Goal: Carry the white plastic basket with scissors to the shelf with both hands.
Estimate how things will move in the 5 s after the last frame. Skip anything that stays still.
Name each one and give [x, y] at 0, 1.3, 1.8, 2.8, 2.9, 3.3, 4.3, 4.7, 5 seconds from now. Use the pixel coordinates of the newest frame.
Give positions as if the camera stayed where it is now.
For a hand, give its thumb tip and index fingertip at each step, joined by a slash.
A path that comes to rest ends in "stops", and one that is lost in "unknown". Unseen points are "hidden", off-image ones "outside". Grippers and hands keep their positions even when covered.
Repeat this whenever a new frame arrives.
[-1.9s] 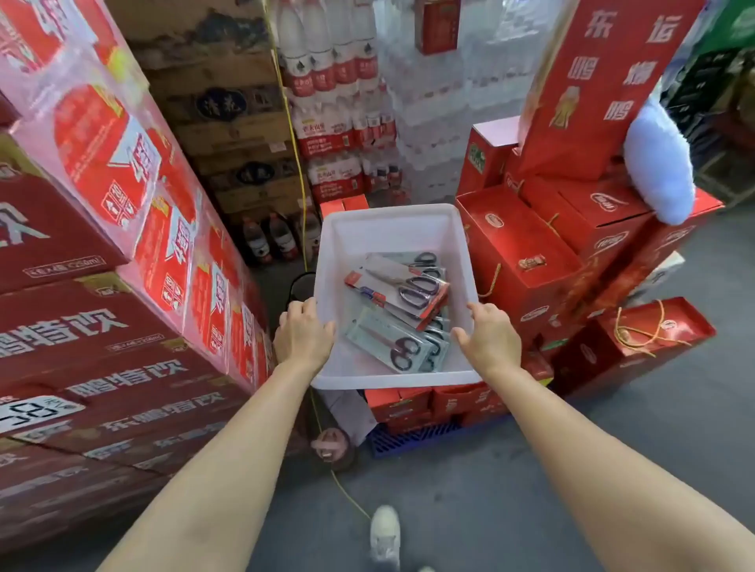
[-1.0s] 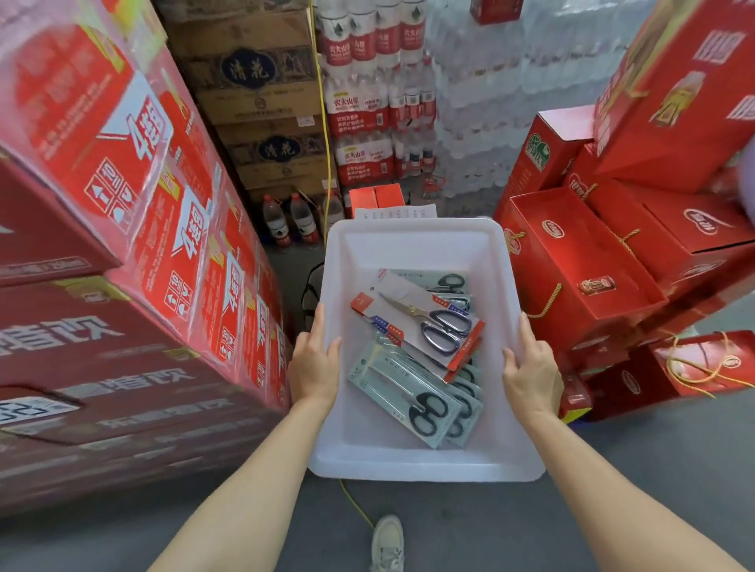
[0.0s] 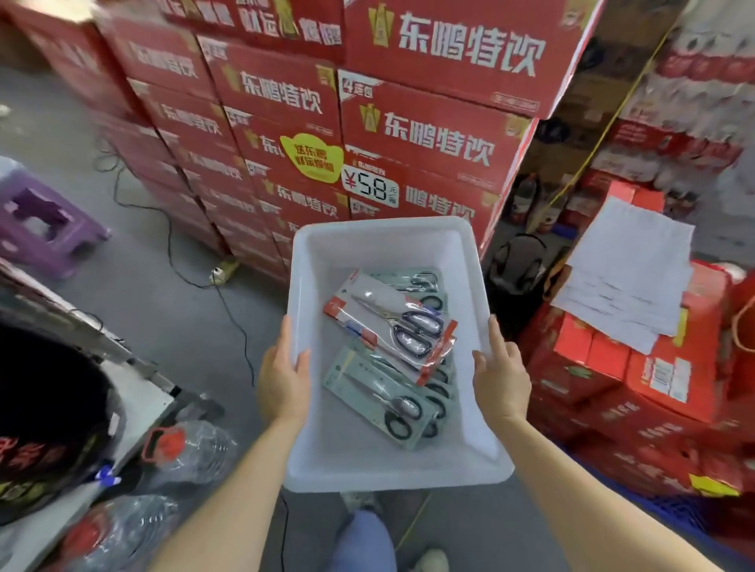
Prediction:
white plastic basket: [393, 354] [130, 148] [50, 109] outside outside outside outside outside outside
left hand: [302, 349]/[285, 315] [70, 200]/[29, 189] outside outside outside outside outside outside outside
right hand: [480, 350]/[495, 314] [197, 130]/[190, 107] [121, 100]/[114, 80] [17, 87]/[13, 72] [7, 88]/[5, 74] outside outside outside outside

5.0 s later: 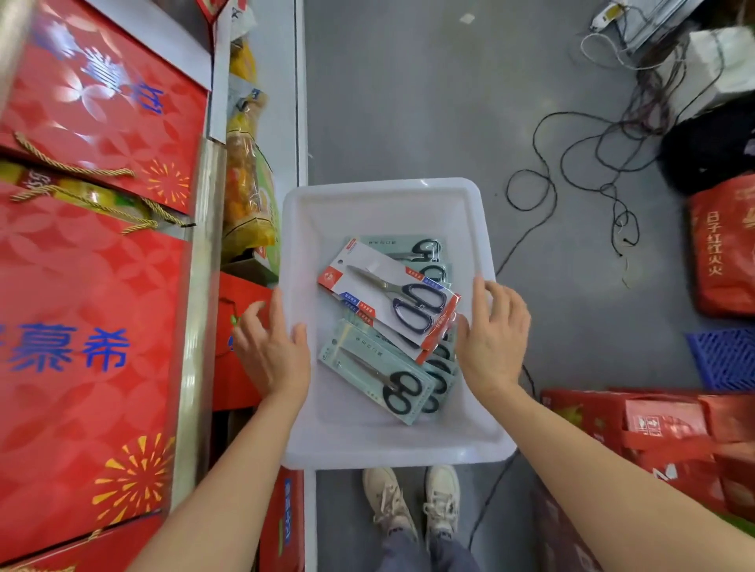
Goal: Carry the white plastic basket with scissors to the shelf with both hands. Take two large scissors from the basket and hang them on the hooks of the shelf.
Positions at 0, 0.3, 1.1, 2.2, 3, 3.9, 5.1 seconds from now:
large scissors on red-white card: [392, 292] [385, 287] [403, 297] [97, 31] hidden hidden hidden
large scissors on red-white card: [380, 322] [380, 322] [364, 284] outside hidden hidden hidden
left hand: [300, 327]/[275, 292] [359, 311]/[337, 286] [367, 289]/[357, 276] unknown
right hand: [466, 314]/[482, 281] [402, 301]/[415, 267] [400, 314]/[419, 294] unknown

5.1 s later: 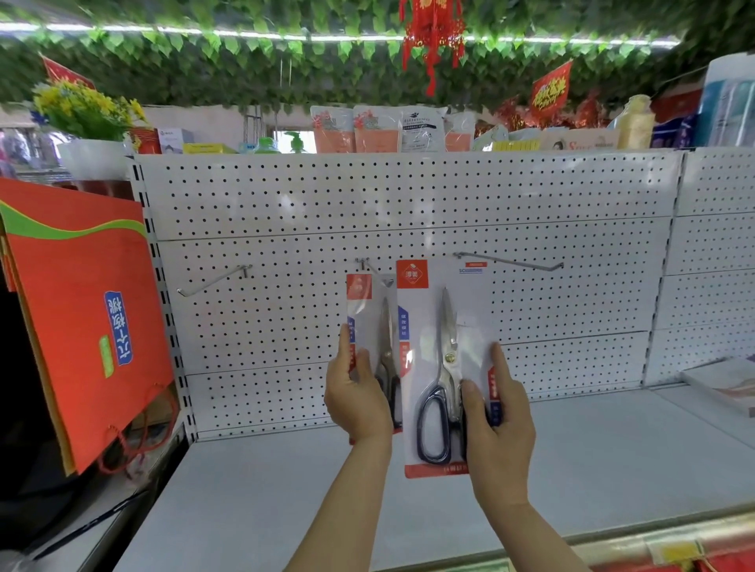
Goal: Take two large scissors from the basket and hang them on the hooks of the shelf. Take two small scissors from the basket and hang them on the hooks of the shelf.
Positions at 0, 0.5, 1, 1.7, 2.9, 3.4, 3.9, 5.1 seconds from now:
large scissors on red-white card: [447, 366] [401, 373] [391, 351] [382, 339] hidden hidden hidden [389, 335]
left hand: [362, 349]/[342, 324] [399, 293]/[379, 255] [387, 294]/[374, 263] [393, 315]/[362, 268] outside outside outside outside/[656, 503]
right hand: [468, 383]/[497, 342] [420, 383]/[445, 345] [402, 366]/[425, 332] [445, 362]/[472, 327] outside outside outside outside

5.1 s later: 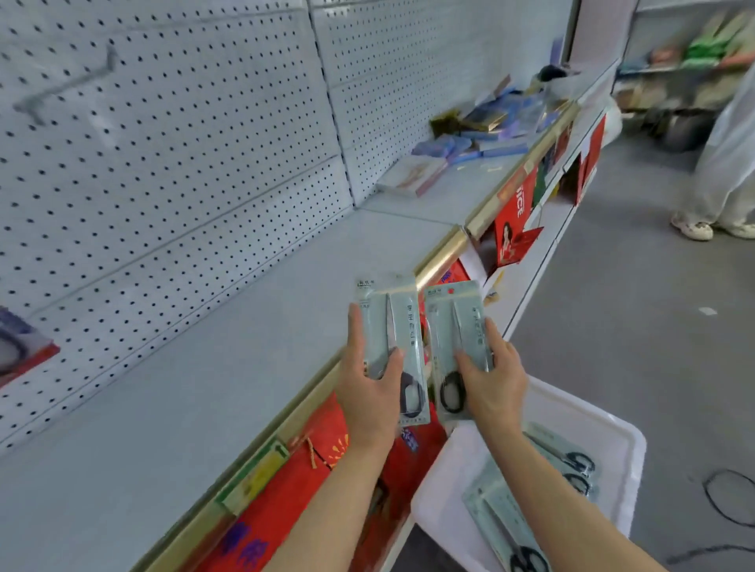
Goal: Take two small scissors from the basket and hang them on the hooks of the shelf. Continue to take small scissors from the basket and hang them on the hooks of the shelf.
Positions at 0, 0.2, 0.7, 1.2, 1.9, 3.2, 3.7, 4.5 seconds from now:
small scissors in pale green pack: [392, 349] [343, 315] [225, 170] [190, 141] [109, 130] hidden hidden hidden
small scissors in pale green pack: [458, 349] [424, 305] [364, 188] [310, 166] [195, 148] [146, 168] [124, 132] hidden
left hand: [397, 348]/[351, 303] [354, 310]/[293, 263] [245, 181]/[120, 122] [198, 138]/[72, 85] [67, 95]/outside [114, 119]/[47, 59] [207, 153]/[111, 91] [485, 470]/[456, 444]
right hand: [460, 348]/[488, 314] [422, 300]/[455, 260] [361, 182]/[389, 132] [308, 151]/[330, 96] [189, 138]/[212, 75] [142, 177]/[163, 125] [284, 187]/[297, 136] [524, 403]/[524, 377]

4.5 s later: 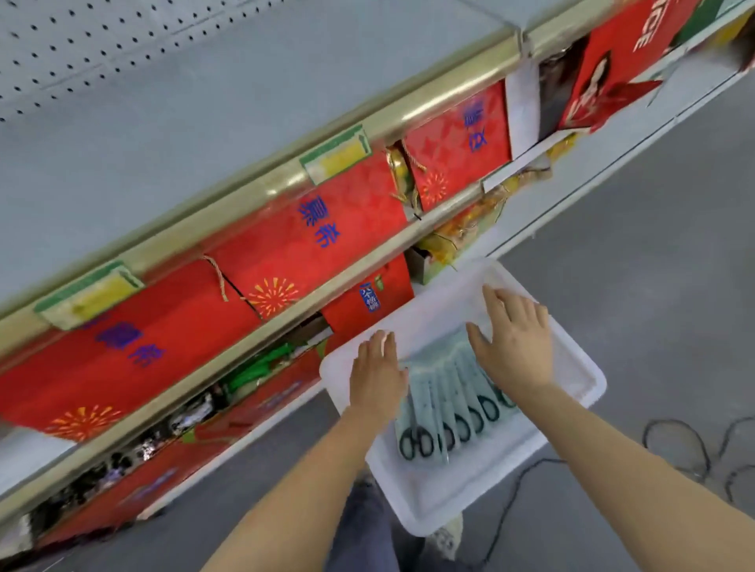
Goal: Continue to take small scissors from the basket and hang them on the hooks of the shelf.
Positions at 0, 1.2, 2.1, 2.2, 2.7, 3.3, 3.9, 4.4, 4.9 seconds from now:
small scissors in pale green pack: [415, 413] [379, 368] [370, 345] [371, 337] [237, 165] hidden hidden hidden hidden
small scissors in pale green pack: [440, 407] [408, 372] [420, 342] [417, 332] [366, 190] outside outside outside outside
left hand: [405, 364]/[388, 329] [401, 376]/[361, 354] [394, 345]/[353, 317] [377, 336]/[347, 304] [250, 179]/[156, 124] unknown
right hand: [474, 319]/[492, 289] [406, 375]/[414, 364] [438, 336]/[437, 312] [433, 323]/[434, 298] [377, 163]/[395, 109] unknown

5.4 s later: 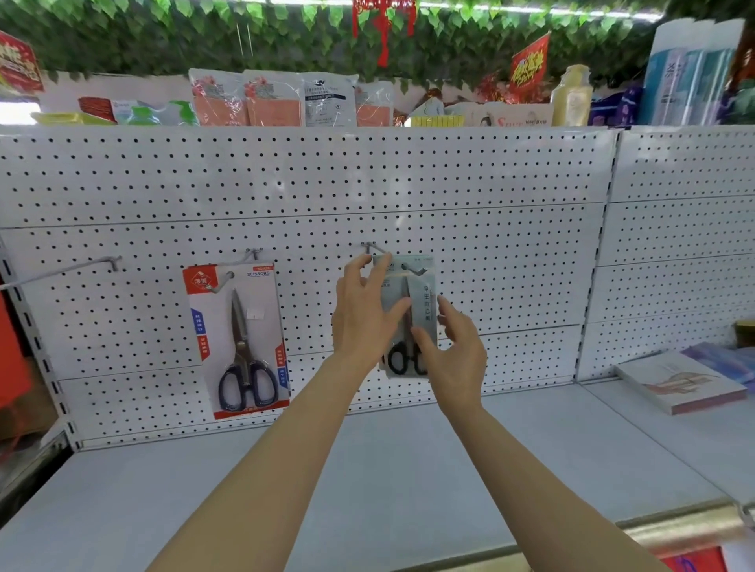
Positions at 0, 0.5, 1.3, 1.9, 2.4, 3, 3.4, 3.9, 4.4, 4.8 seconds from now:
small scissors in pale green pack: [409, 316] [398, 302] hidden hidden hidden [393, 315] [393, 315] hidden hidden hidden
small scissors in pale green pack: hidden hidden outside outside outside outside [495, 521] [442, 348] [425, 340] [404, 318]
small scissors in pale green pack: hidden hidden outside outside outside outside outside [572, 424] [528, 379] [465, 359]
left hand: [407, 296]/[386, 252] [456, 369]/[432, 315] outside outside outside outside [504, 539]/[447, 467] [451, 349]/[388, 295] [434, 344]/[383, 297] [412, 318]/[372, 284]
right hand: [416, 327]/[438, 294] [533, 405]/[557, 355] outside outside outside outside outside/[638, 528] [598, 412]/[610, 371] [556, 365]/[567, 325] [490, 346]/[499, 310]

